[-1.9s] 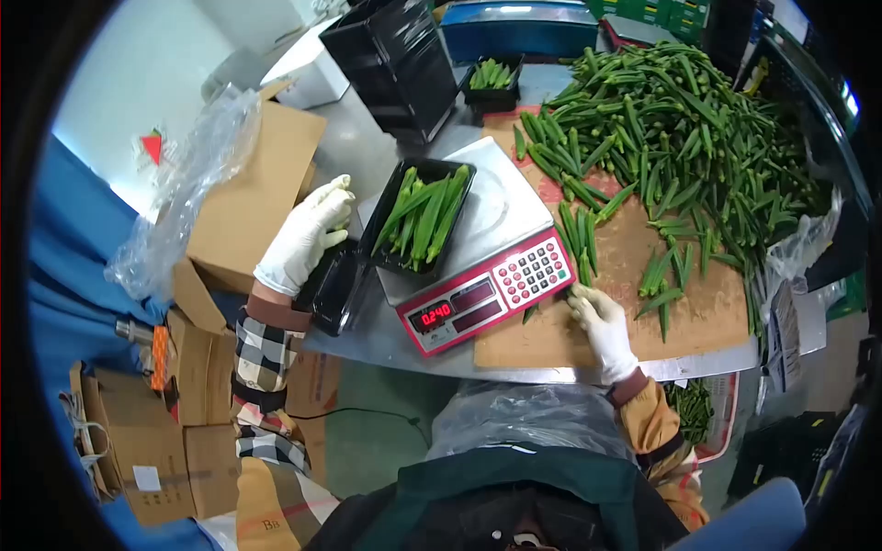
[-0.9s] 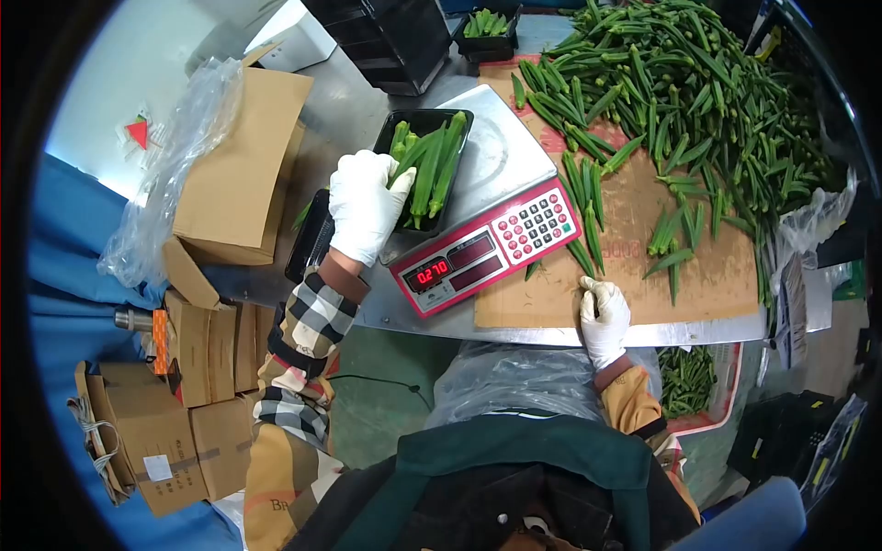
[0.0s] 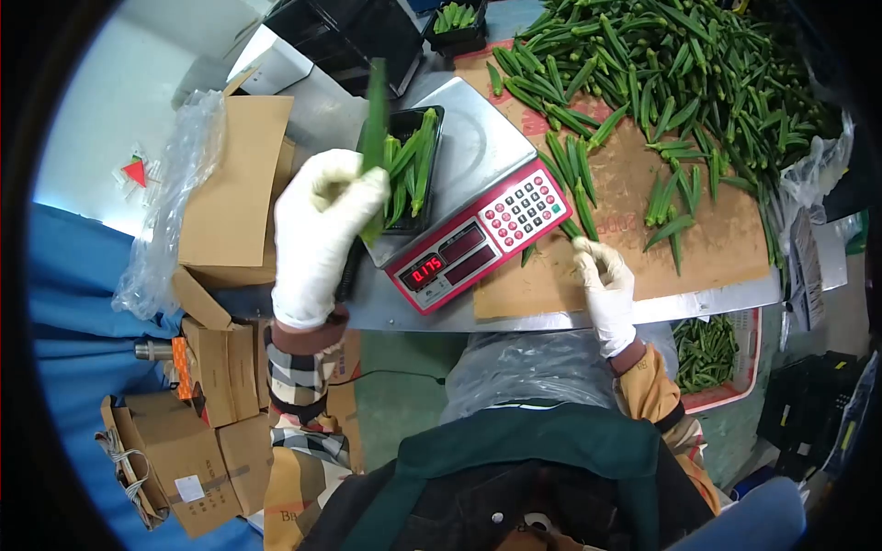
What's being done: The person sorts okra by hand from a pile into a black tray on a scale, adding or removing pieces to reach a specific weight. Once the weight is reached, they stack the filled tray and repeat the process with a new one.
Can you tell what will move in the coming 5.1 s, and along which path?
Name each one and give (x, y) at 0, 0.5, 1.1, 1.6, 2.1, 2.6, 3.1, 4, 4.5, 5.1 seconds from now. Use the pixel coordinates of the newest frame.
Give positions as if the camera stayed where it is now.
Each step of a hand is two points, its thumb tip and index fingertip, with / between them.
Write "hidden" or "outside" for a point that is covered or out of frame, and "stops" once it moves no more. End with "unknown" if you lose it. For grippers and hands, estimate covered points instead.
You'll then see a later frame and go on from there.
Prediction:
black plastic tray with okra: (404, 169) (404, 169) (430, 83) (451, 13) stops
long okra pod: (373, 145) (638, 254) (622, 269) (622, 268) (621, 268) (619, 272) (669, 283) hidden hidden hidden
black plastic tray: (296, 256) (296, 256) (296, 256) (296, 256) (296, 256) (337, 259) (322, 252) (399, 167) stops
bunch of okra pods: hidden hidden hidden hidden hidden hidden hidden (652, 216) (681, 180) (711, 163)
left hand: (383, 179)/(375, 179) (349, 171)/(323, 146) (391, 115)/(395, 116) (418, 18)/(417, 22) (366, 104)/(341, 83) (342, 272)/(346, 278) (319, 262)/(311, 261) (647, 189)/(640, 168) (649, 212)/(637, 194) (616, 130)/(609, 101)
right hand: (576, 261)/(576, 244) (616, 252)/(612, 240) (614, 267)/(624, 251) (608, 268)/(620, 253) (611, 264)/(622, 255) (614, 264)/(621, 260) (674, 268)/(662, 260) (660, 248)/(676, 234) (684, 192)/(702, 180) (717, 179)/(734, 161)

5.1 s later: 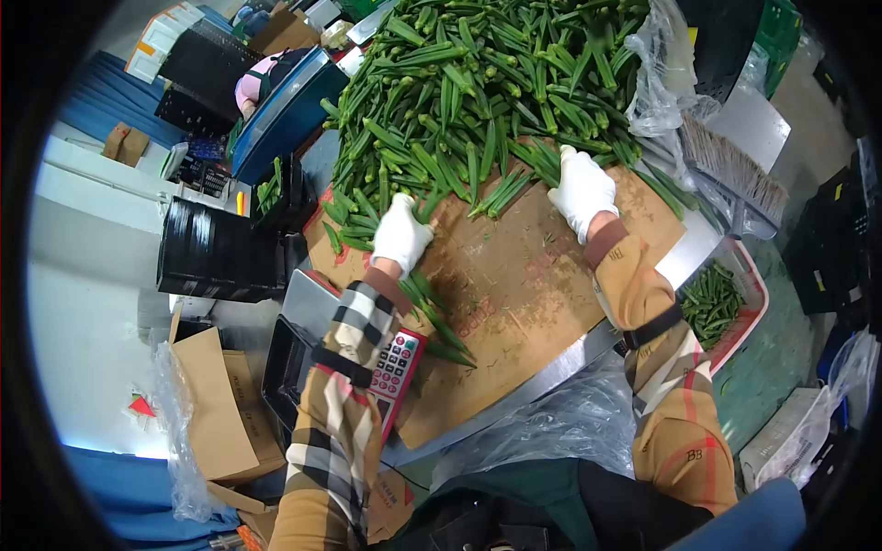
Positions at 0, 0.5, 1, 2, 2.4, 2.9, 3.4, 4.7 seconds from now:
black plastic tray: (287, 371) (287, 371) (287, 371) (287, 371) (287, 371) (290, 374) (312, 369) (280, 257)
bunch of okra pods: (551, 168) (542, 192) (504, 284) (288, 375) (288, 375) (289, 377) (312, 372) (277, 257)
left hand: (431, 225)/(410, 203) (399, 239)/(405, 222) (445, 267)/(479, 264) (224, 387)/(237, 367) (236, 424)/(252, 413) (278, 414)/(286, 410) (294, 410)/(299, 399) (260, 288)/(269, 291)
right hand: (557, 190)/(566, 151) (531, 210)/(535, 187) (536, 272)/(513, 256) (345, 366)/(342, 355) (517, 334)/(503, 323) (514, 331)/(501, 321) (452, 340)/(465, 321) (462, 330)/(452, 314)

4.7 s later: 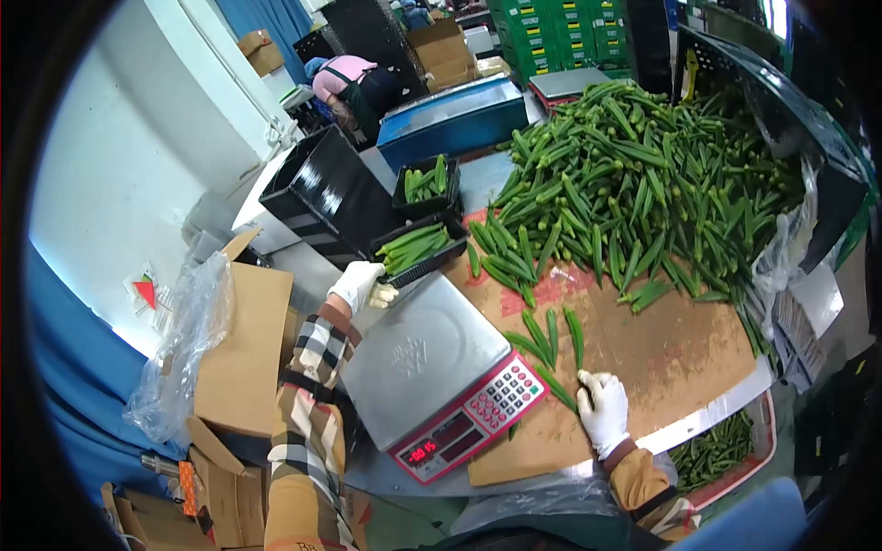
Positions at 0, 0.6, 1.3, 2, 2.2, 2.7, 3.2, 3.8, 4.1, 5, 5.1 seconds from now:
black plastic tray with okra: (426, 186) (426, 186) (426, 186) (426, 186) (426, 186) (426, 186) (426, 186) (416, 172) (409, 176) stops
stack of okra-filled black trays: (433, 214) (433, 214) (433, 214) (433, 214) (433, 214) (433, 214) (433, 214) (429, 193) (418, 199) stops
black plastic tray: (418, 249) (443, 239) (442, 239) (442, 239) (442, 239) (442, 239) (442, 239) (442, 239) (442, 239) (406, 233) (402, 235)
bunch of okra pods: (415, 248) (443, 237) (443, 238) (443, 238) (443, 238) (443, 238) (443, 238) (443, 238) (443, 238) (422, 225) (404, 232)
tall stack of empty black trays: (331, 197) (331, 197) (315, 209) (297, 232) (291, 234) (281, 246) (297, 232) stops
left hand: (383, 267)/(388, 275) (405, 248)/(407, 258) (370, 210)/(360, 192) (244, 241)/(243, 216) (285, 210)/(265, 209) (264, 249)/(247, 235) (417, 190)/(426, 158) (418, 203)/(422, 199) (426, 209)/(417, 208) (435, 232)/(422, 226) (477, 224)/(460, 218)

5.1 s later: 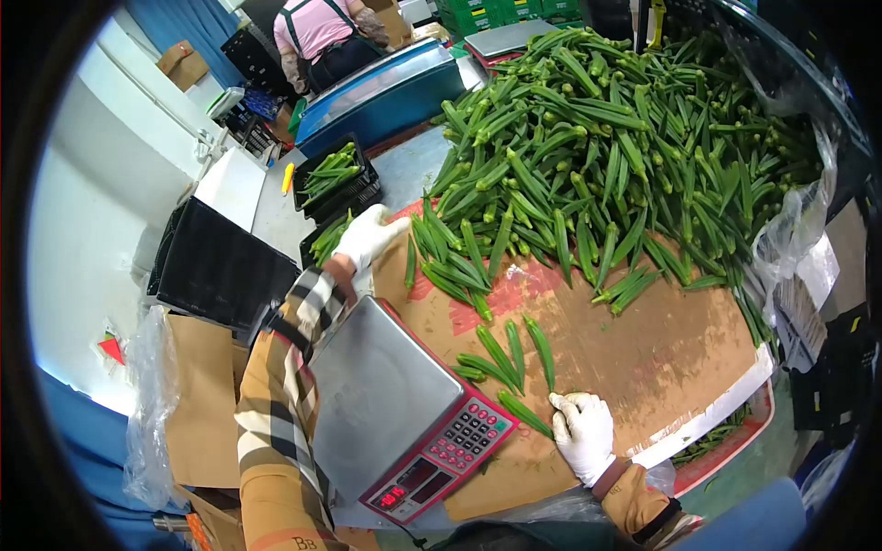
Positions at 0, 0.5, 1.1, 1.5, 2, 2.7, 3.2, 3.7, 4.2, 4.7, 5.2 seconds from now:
loose cluster of okra pods: (449, 256) (526, 273) (611, 356) (588, 379) (588, 379) (588, 379) (588, 379) (588, 379) hidden hidden hidden
black plastic tray: (305, 474) (305, 474) (305, 474) (305, 474) (302, 466) (307, 461) (270, 465) (332, 418) stops
bunch of okra pods: hidden hidden hidden hidden hidden hidden hidden hidden (628, 385) (619, 391) (607, 392)
left hand: (409, 227)/(391, 220) (552, 266)/(523, 231) (647, 410)/(652, 351) (515, 486)/(534, 436) (330, 483)/(327, 477) (330, 487)/(330, 484) (281, 496)/(277, 489) (513, 463)/(510, 439) (599, 387)/(591, 366) (566, 427)/(588, 416) (558, 416)/(553, 406)
right hand: (560, 416)/(554, 400) (556, 418)/(555, 402) (642, 416)/(640, 408) (658, 419)/(659, 411) (654, 420)/(653, 415) (650, 418)/(652, 413) (651, 419)/(652, 413) (705, 331)/(724, 311) (666, 331)/(676, 304) (638, 394)/(633, 370) (617, 404)/(614, 392)

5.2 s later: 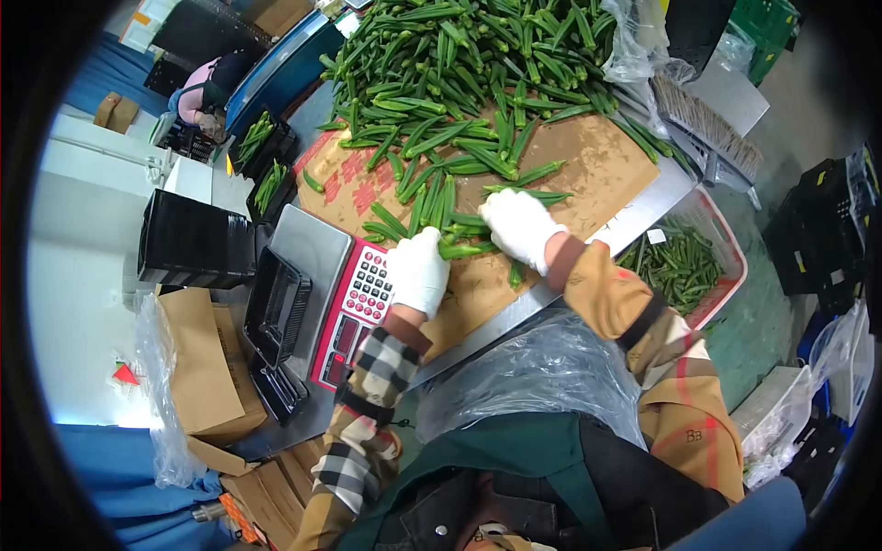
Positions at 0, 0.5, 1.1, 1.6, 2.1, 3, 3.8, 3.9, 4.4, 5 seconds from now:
black plastic tray: (277, 306) (277, 306) (277, 306) (277, 306) (277, 306) (277, 306) (279, 290) (286, 289) (295, 299) (259, 196)
bunch of okra pods: (485, 220) (509, 196) (510, 170) (504, 214) (376, 274) (270, 310) (277, 292) (284, 292) (297, 300) (259, 193)
okra pod: hidden hidden hidden hidden hidden (496, 239) (470, 259) (472, 249) hidden hidden
left hand: (443, 249)/(434, 240) (485, 247)/(486, 229) (527, 255)/(512, 231) (455, 242)/(467, 232) (335, 281)/(353, 261) (214, 355)/(223, 345) (265, 331)/(272, 331) (269, 332)/(277, 332) (273, 337)/(282, 329) (245, 218)/(248, 219)
right hand: (495, 228)/(489, 217) (532, 202)/(520, 184) (537, 186)/(527, 156) (496, 241)/(493, 224) (375, 282)/(368, 264) (474, 256)/(476, 237) (474, 273)/(466, 251) (472, 268)/(472, 248) (307, 297)/(287, 271) (466, 259)/(453, 247)

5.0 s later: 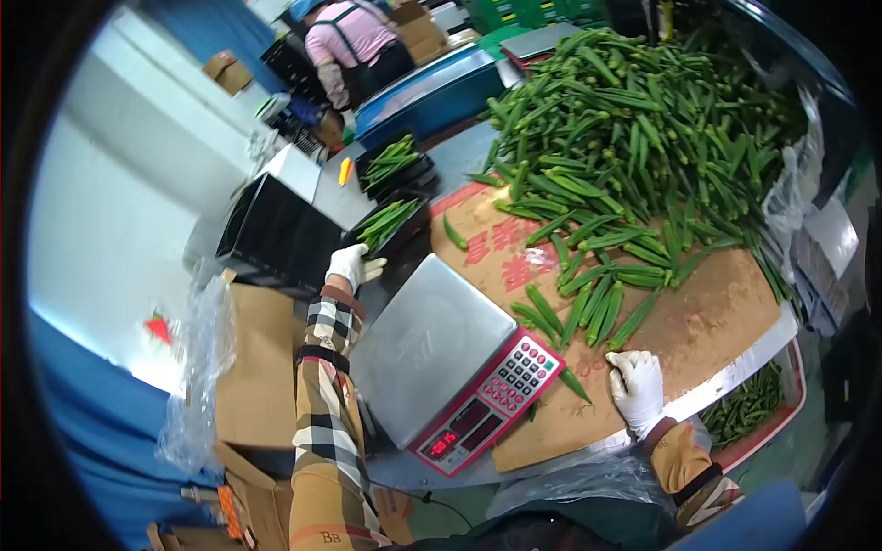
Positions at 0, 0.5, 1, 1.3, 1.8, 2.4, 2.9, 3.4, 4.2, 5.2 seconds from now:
black plastic tray: (349, 427) (349, 427) (357, 426) (350, 420) (365, 354) (428, 356) stops
bunch of okra pods: hidden hidden (587, 301) (587, 301) (587, 301) (585, 301) (583, 296) (588, 285) (587, 266) (619, 235)
left hand: (365, 245)/(367, 246) (340, 321)/(313, 306) (368, 428)/(375, 431) (364, 430)/(355, 434) (395, 390)/(382, 387) (580, 328)/(575, 299) (577, 318)/(574, 295) (598, 295)/(589, 264) (606, 284)/(590, 272) (612, 242)/(614, 221)
right hand: (617, 372)/(612, 359) (616, 373)/(613, 358) (615, 375)/(613, 360) (616, 373)/(613, 360) (617, 368)/(615, 355) (637, 273)/(635, 268) (641, 278)/(642, 271) (638, 272)/(635, 262) (665, 311)/(669, 299) (664, 257)/(666, 227)

